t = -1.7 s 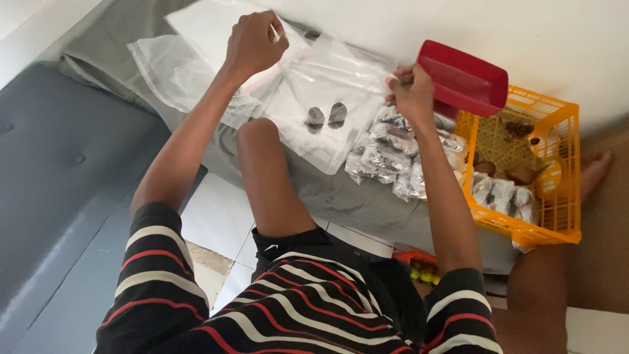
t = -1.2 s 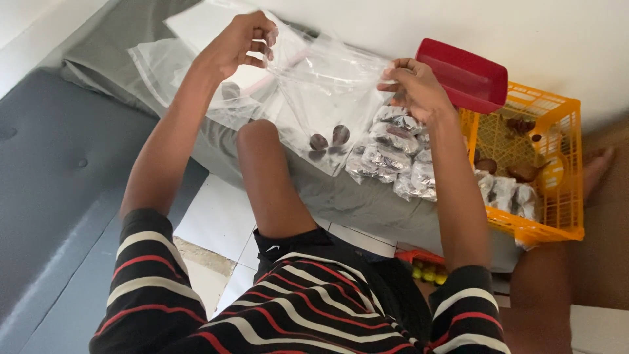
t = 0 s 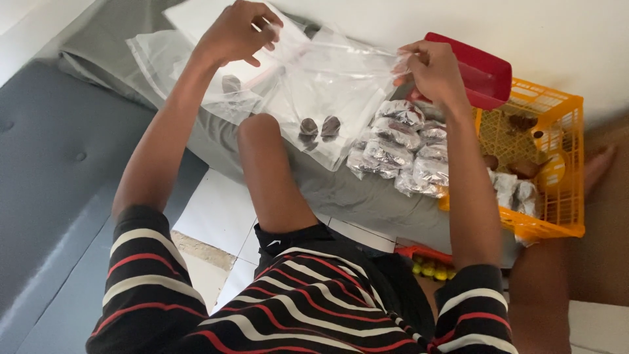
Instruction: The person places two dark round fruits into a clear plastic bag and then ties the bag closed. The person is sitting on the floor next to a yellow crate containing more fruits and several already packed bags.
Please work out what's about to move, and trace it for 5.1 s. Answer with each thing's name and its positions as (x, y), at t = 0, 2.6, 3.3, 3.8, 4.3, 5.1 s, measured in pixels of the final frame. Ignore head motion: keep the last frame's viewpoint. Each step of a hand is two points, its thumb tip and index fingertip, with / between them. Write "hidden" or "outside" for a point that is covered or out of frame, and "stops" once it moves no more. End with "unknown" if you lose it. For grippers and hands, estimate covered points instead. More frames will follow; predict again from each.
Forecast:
clear plastic bag with two dark fruits: (326, 100) (318, 78) (310, 136) (315, 139) (315, 141) (325, 140)
right hand: (411, 58)/(399, 53) (393, 54)/(387, 61) (347, 109)/(348, 104) (330, 109)/(332, 101) (335, 109)/(335, 99) (338, 97)/(341, 94)

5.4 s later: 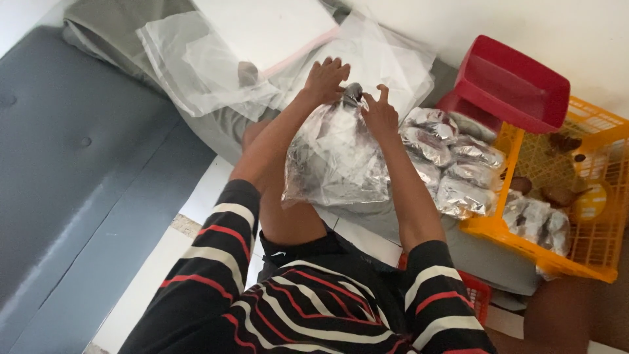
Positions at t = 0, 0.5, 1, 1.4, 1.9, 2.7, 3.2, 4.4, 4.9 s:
left hand: (339, 94)/(346, 76) (336, 95)/(343, 75) (328, 100)/(333, 80) (329, 95)/(333, 82) (327, 95)/(330, 82) (320, 106)/(326, 90) (326, 91)/(332, 87) (329, 120)/(334, 104) (329, 128)/(333, 108)
right hand: (362, 107)/(365, 97) (361, 90)/(368, 83) (358, 97)/(358, 81) (359, 98)/(358, 84) (356, 99)/(355, 81) (356, 104)/(355, 88) (353, 115)/(353, 97) (363, 123)/(360, 109) (372, 121)/(372, 109)

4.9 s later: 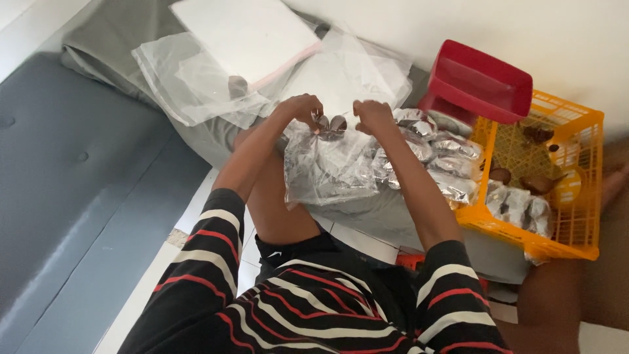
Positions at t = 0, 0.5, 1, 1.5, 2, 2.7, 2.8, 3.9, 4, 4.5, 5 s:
clear plastic bag with two dark fruits: (330, 159) (329, 158) (329, 153) (328, 153) (329, 155) (328, 158) (328, 159) (328, 143) stops
left hand: (318, 136)/(320, 118) (314, 131)/(321, 114) (304, 123)/(313, 109) (273, 90)/(277, 89) (323, 122)/(327, 115) (320, 138)/(323, 125) (320, 140)/(322, 126) (319, 128)/(324, 111) (318, 129)/(323, 112) (315, 131)/(322, 112) (310, 130)/(319, 112)
right hand: (358, 127)/(357, 115) (340, 129)/(336, 114) (343, 129)/(339, 113) (342, 133)/(341, 116) (343, 135)/(340, 119) (344, 137)/(338, 119) (343, 139)/(338, 120) (355, 129)/(350, 114) (352, 134)/(350, 116) (342, 122)/(338, 111) (340, 130)/(338, 117)

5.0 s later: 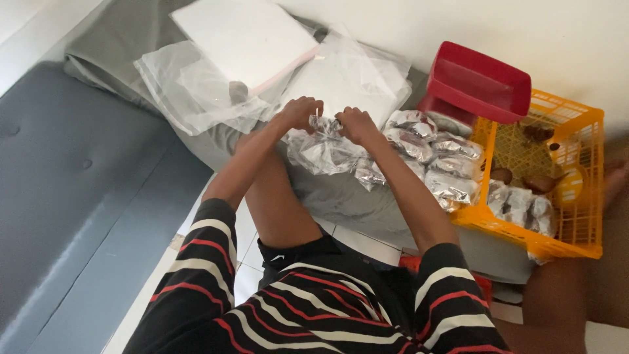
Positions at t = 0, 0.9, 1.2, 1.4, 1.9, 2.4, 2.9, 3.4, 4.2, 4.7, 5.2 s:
clear plastic bag with two dark fruits: (324, 144) (319, 149) (321, 150) (324, 150) (326, 150) (329, 151) (327, 148) (321, 149) (323, 149) (329, 138) (331, 157)
left hand: (311, 133)/(319, 114) (316, 136)/(323, 129) (314, 140)/(321, 133) (312, 143)/(320, 132) (311, 147)/(318, 130) (314, 145)/(324, 124) (311, 146)/(321, 127) (315, 143)/(320, 130) (312, 160)/(312, 142) (311, 146)/(317, 122) (308, 166)/(314, 139)
right hand: (340, 132)/(339, 119) (341, 144)/(336, 128) (343, 143)/(338, 128) (348, 139)/(342, 126) (350, 147)/(344, 131) (342, 139)/(344, 126) (342, 142)/(338, 129) (344, 148)/(338, 130) (345, 157)/(342, 140) (345, 154)/(349, 132) (349, 177)/(359, 153)

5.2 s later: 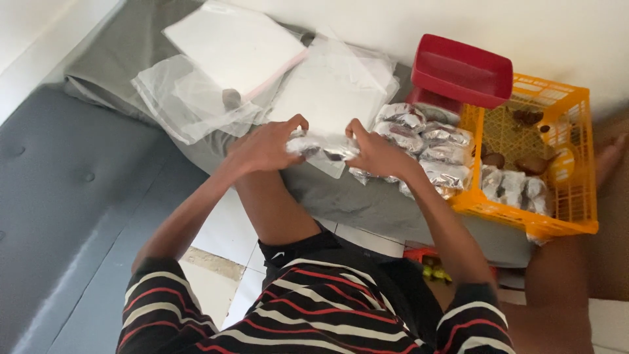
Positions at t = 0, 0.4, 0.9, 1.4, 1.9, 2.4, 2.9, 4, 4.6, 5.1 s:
clear plastic bag with two dark fruits: (323, 147) (355, 174) (418, 202) (410, 176) (401, 160) (407, 160) (396, 163) (471, 152) (461, 138) (466, 138)
left hand: (302, 157)/(305, 130) (335, 190)/(347, 150) (339, 189)/(351, 162) (327, 152)/(351, 155) (327, 166)/(344, 145) (351, 175)/(362, 147) (365, 180)/(368, 147) (441, 183)/(451, 132) (425, 141)/(441, 129) (432, 137)/(438, 143)
right hand: (343, 165)/(350, 142) (368, 210)/(387, 171) (529, 246)/(483, 193) (496, 211)/(480, 167) (471, 180)/(454, 130) (463, 175)/(445, 131) (449, 174)/(415, 136) (481, 183)/(519, 143) (466, 161)/(492, 137) (461, 154)/(501, 126)

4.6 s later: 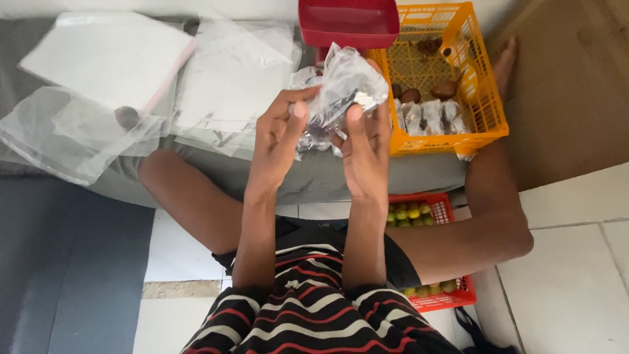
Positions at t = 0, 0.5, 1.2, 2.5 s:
clear plastic bag with two dark fruits: (344, 90) (350, 89) (366, 89) (326, 64)
left hand: (302, 106)/(319, 87) (316, 98)/(330, 102) (353, 84)/(358, 60) (309, 45)/(292, 59)
right hand: (359, 112)/(379, 79) (349, 107)/(377, 66) (373, 102)/(390, 74) (408, 77)/(421, 59)

